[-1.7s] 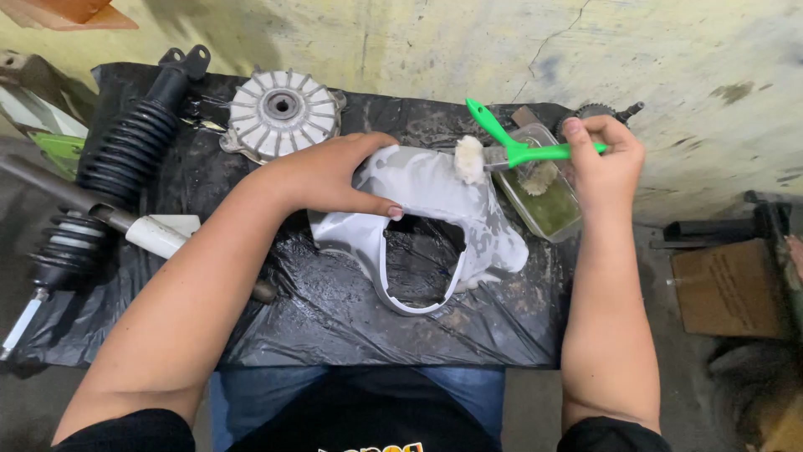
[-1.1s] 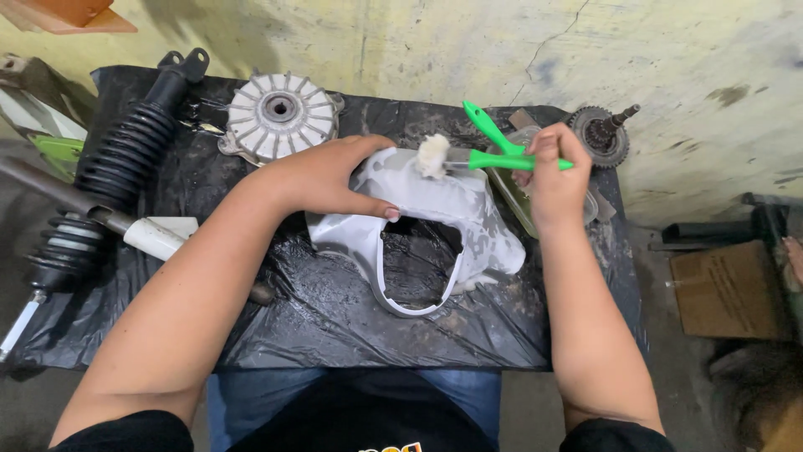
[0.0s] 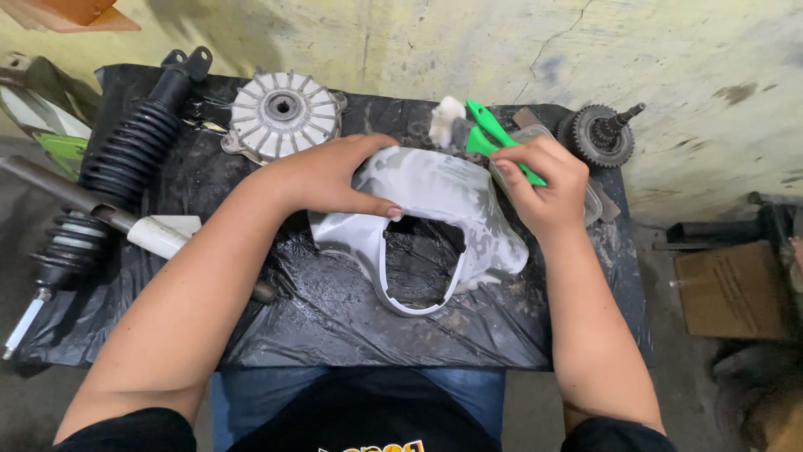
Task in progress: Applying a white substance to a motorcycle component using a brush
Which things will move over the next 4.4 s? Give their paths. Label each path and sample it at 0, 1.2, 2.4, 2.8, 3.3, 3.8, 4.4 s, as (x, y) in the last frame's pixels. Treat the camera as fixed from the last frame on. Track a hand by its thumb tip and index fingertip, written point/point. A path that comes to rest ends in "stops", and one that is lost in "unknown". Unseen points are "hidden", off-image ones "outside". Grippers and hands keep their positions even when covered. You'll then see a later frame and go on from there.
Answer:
green-handled paintbrush with white bristles: (483, 146) (538, 116) (497, 151) (489, 162) (457, 159) (449, 160) (449, 151)
right hand: (498, 158)/(491, 157) (564, 133)/(565, 122) (559, 137)/(532, 137) (546, 129)/(519, 147) (495, 159)/(484, 156) (487, 163)/(476, 156) (479, 165)/(470, 153)

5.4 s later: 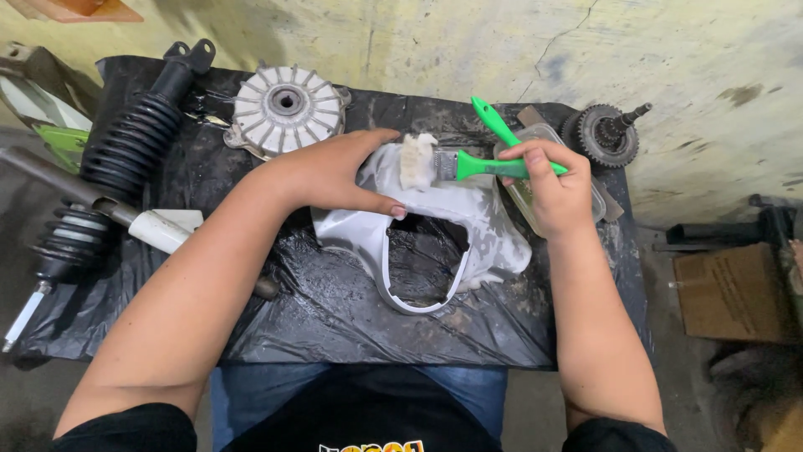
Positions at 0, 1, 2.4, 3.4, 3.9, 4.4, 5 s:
green-handled paintbrush with white bristles: (477, 166) (474, 156) (511, 145) (495, 161) (519, 152) (539, 165) (557, 160)
right hand: (527, 148)/(502, 157) (524, 150)/(500, 152) (566, 129)/(541, 135) (546, 146)/(524, 154) (581, 127)/(549, 145) (612, 121)/(569, 147) (624, 121)/(589, 147)

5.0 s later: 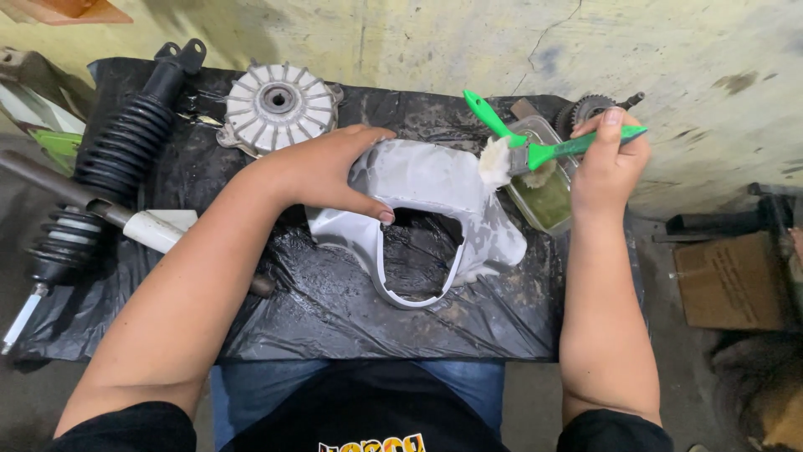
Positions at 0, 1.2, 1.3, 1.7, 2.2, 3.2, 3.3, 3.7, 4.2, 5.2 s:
green-handled paintbrush with white bristles: (550, 152) (541, 173) (535, 164) (539, 170) (558, 196) (472, 164) (473, 164) (471, 153) (478, 169) (481, 145)
right hand: (615, 110)/(581, 138) (581, 123)/(551, 153) (566, 129)/(552, 152) (579, 128)/(557, 156) (614, 122)/(582, 171) (517, 150)/(498, 152) (521, 150)/(500, 151) (521, 139)/(499, 139) (520, 144)/(497, 158) (529, 126)/(502, 138)

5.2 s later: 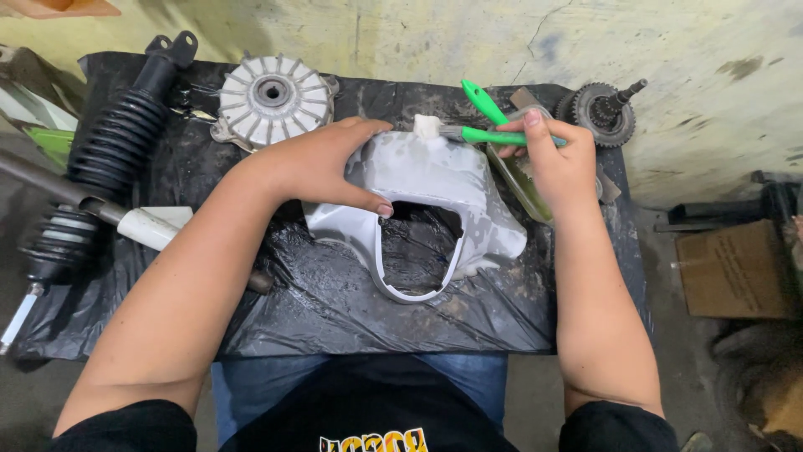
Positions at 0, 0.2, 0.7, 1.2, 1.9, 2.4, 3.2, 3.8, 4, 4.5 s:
green-handled paintbrush with white bristles: (479, 134) (480, 134) (488, 137) (524, 138) (503, 138) (524, 153) (541, 145) (539, 158) (519, 136) (490, 144)
right hand: (529, 114)/(501, 127) (522, 115)/(499, 127) (544, 113)/(515, 131) (610, 100)/(571, 122) (588, 107)/(550, 125) (610, 102)/(559, 128) (634, 100)/(581, 128) (622, 101)/(572, 136) (599, 100)/(555, 127) (562, 113)/(523, 130)

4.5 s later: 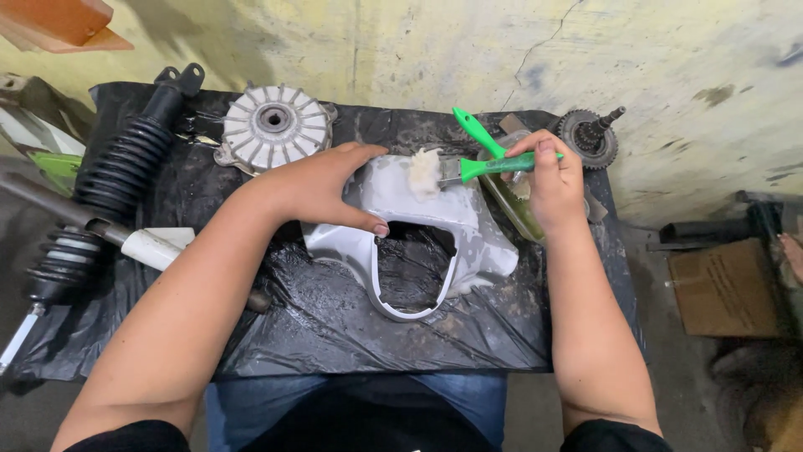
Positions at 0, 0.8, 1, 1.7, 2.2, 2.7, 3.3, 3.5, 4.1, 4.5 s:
green-handled paintbrush with white bristles: (479, 168) (471, 179) (496, 174) (545, 186) (539, 187) (534, 179) (497, 152) (473, 164) (431, 184) (494, 167)
right hand: (545, 139)/(510, 155) (543, 147)/(504, 164) (574, 139)/(528, 160) (629, 128)/(572, 158) (559, 140)/(539, 171) (571, 138)/(542, 157) (530, 155)/(508, 150) (501, 164)/(479, 157) (459, 181)/(445, 173) (529, 144)/(507, 159)

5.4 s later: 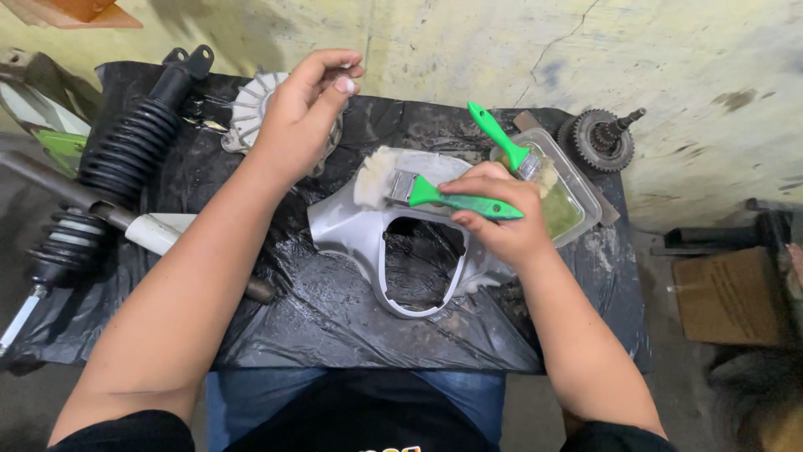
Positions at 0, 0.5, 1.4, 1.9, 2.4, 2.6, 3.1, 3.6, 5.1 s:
green-handled paintbrush with white bristles: (432, 192) (505, 171) (445, 195) (533, 188) (525, 180) (474, 182) (446, 183) (527, 166) (425, 166)
left hand: (348, 82)/(357, 59) (366, 104)/(374, 88) (372, 135)/(385, 123) (377, 138)/(386, 126) (379, 141)/(387, 130) (378, 141)/(387, 130) (379, 139)/(391, 129) (384, 152)/(388, 137) (409, 181)/(424, 152)
right hand: (454, 218)/(445, 190) (539, 152)/(520, 168) (463, 197)/(455, 188) (561, 160)/(545, 178) (556, 154)/(543, 173) (500, 172)/(492, 177) (465, 183)/(457, 180) (561, 145)/(541, 161) (455, 195)/(448, 157)

